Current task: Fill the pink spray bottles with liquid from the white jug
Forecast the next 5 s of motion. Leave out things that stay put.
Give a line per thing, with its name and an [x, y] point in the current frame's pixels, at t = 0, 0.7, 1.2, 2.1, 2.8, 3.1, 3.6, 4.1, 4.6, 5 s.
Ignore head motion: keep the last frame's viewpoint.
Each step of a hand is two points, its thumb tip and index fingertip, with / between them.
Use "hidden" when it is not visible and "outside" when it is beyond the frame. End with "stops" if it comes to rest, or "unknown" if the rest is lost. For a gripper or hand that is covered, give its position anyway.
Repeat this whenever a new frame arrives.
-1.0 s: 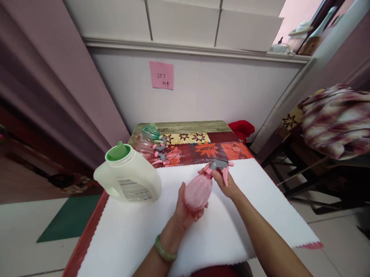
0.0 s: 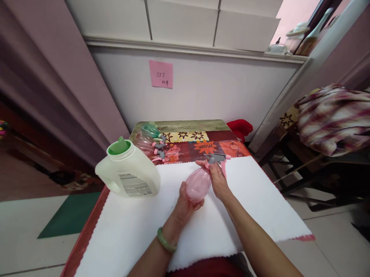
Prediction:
pink spray bottle with trigger head: [199, 183] [201, 182] [201, 184] [201, 182] [201, 183] [203, 184] [204, 181] [202, 184] [205, 183] [205, 189]
left hand: [184, 180]/[202, 183] [198, 189]/[197, 178] [196, 188]/[201, 179] [202, 193]/[196, 179] [208, 199]/[192, 177] [191, 183]/[205, 180] [204, 191]/[197, 177] [189, 181]/[207, 182] [204, 197]/[199, 176] [190, 182]/[210, 184]
right hand: [211, 163]/[201, 163] [215, 162]/[207, 160] [217, 162]/[208, 160] [213, 164]/[207, 164] [208, 164]/[206, 166] [211, 160]/[209, 164] [211, 159]/[209, 165] [208, 167]/[204, 172] [211, 162]/[209, 168] [204, 171]/[209, 176]

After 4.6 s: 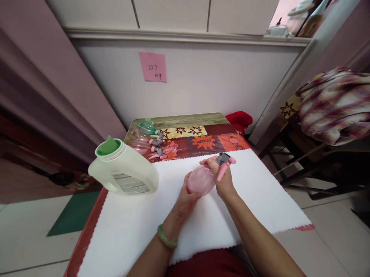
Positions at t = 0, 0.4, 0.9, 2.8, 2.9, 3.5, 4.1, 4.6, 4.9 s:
pink spray bottle with trigger head: [202, 179] [203, 185] [199, 180] [233, 132] stops
translucent pink bottle: [140, 146] [140, 146] [140, 146] [140, 146] [140, 146] [136, 148] [176, 146] [189, 178] [189, 170]
grey and pink spray head with tube: [158, 151] [158, 151] [158, 151] [158, 151] [158, 151] [153, 151] [203, 158] [215, 166] [203, 145]
left hand: [201, 193]/[196, 172] [187, 179]/[208, 180] [191, 184]/[202, 174] [211, 203]/[209, 189] [211, 204]/[209, 190] [209, 198]/[207, 187] [185, 180]/[191, 175] [193, 184]/[188, 172] [183, 172]/[186, 168]
right hand: [207, 158]/[205, 164] [199, 167]/[205, 172] [199, 166]/[200, 160] [219, 141]/[224, 137] [210, 144]/[212, 142] [150, 154]/[151, 149] [193, 154]/[199, 153] [209, 167]/[206, 159] [220, 168]/[220, 169]

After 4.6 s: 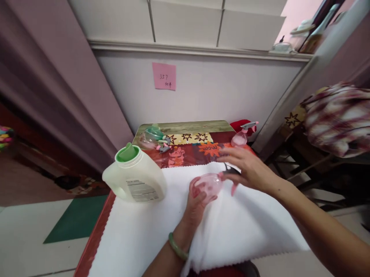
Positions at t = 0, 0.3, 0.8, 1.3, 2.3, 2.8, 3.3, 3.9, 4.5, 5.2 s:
translucent pink bottle: [208, 186] [205, 177] [198, 186] [192, 185] [216, 194] [221, 207] [217, 198] [206, 201] [199, 183] [201, 167]
grey and pink spray head with tube: [232, 174] [217, 152] [207, 160] [200, 162] [252, 173] [255, 179] [251, 176] [284, 162] [245, 161] [243, 167]
left hand: [207, 192]/[200, 179] [198, 179]/[199, 174] [189, 187]/[193, 185] [182, 185]/[187, 185] [215, 206]/[207, 196] [202, 203]/[216, 200] [222, 213]/[204, 190] [187, 192]/[212, 206] [204, 194]/[193, 181] [208, 176]/[195, 162]
right hand: [225, 175]/[222, 167] [236, 177]/[235, 177] [238, 181]/[241, 167] [251, 179]/[256, 168] [237, 159]/[230, 174] [235, 172]/[234, 189] [236, 162]/[234, 178] [268, 146]/[258, 162] [244, 165]/[251, 168] [247, 167]/[252, 166]

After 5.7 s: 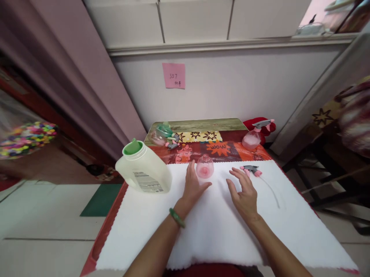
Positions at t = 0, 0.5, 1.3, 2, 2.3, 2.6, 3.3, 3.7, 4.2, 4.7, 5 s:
white jug with green spout: [144, 169] [142, 172] [159, 175] [170, 174] [156, 169] [144, 173] [141, 174] [141, 172] [143, 170] stops
left hand: [211, 184]/[195, 163] [131, 201]/[124, 198] [130, 192]/[131, 191] [149, 183]/[153, 176] [137, 181]/[143, 170] [134, 184]/[143, 170] [131, 186]/[140, 170] [132, 186]/[138, 171] [132, 183]/[138, 168] stops
right hand: [229, 181]/[230, 172] [151, 190]/[165, 159] [159, 174]/[171, 159] [185, 180]/[190, 166] [186, 173]/[187, 159] [180, 169]/[180, 159] [185, 166]/[178, 160] [190, 162]/[182, 155] [193, 162]/[187, 156] stops

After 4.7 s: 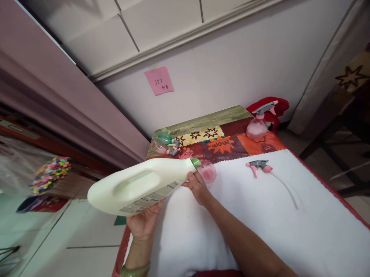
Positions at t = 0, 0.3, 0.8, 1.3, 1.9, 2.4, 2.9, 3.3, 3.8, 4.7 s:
left hand: [131, 204]/[136, 186] [131, 204]/[137, 186] [126, 205]/[131, 186] [126, 204]/[130, 187] [125, 202]/[129, 186] stops
right hand: [188, 172]/[183, 164] [188, 171]/[183, 165] [188, 172]/[182, 168] [189, 172]/[183, 168] [189, 171]/[185, 173] [190, 172]/[185, 169] [190, 172]/[185, 171] [190, 171]/[186, 171] [189, 172]/[185, 171] [189, 171]/[184, 167]

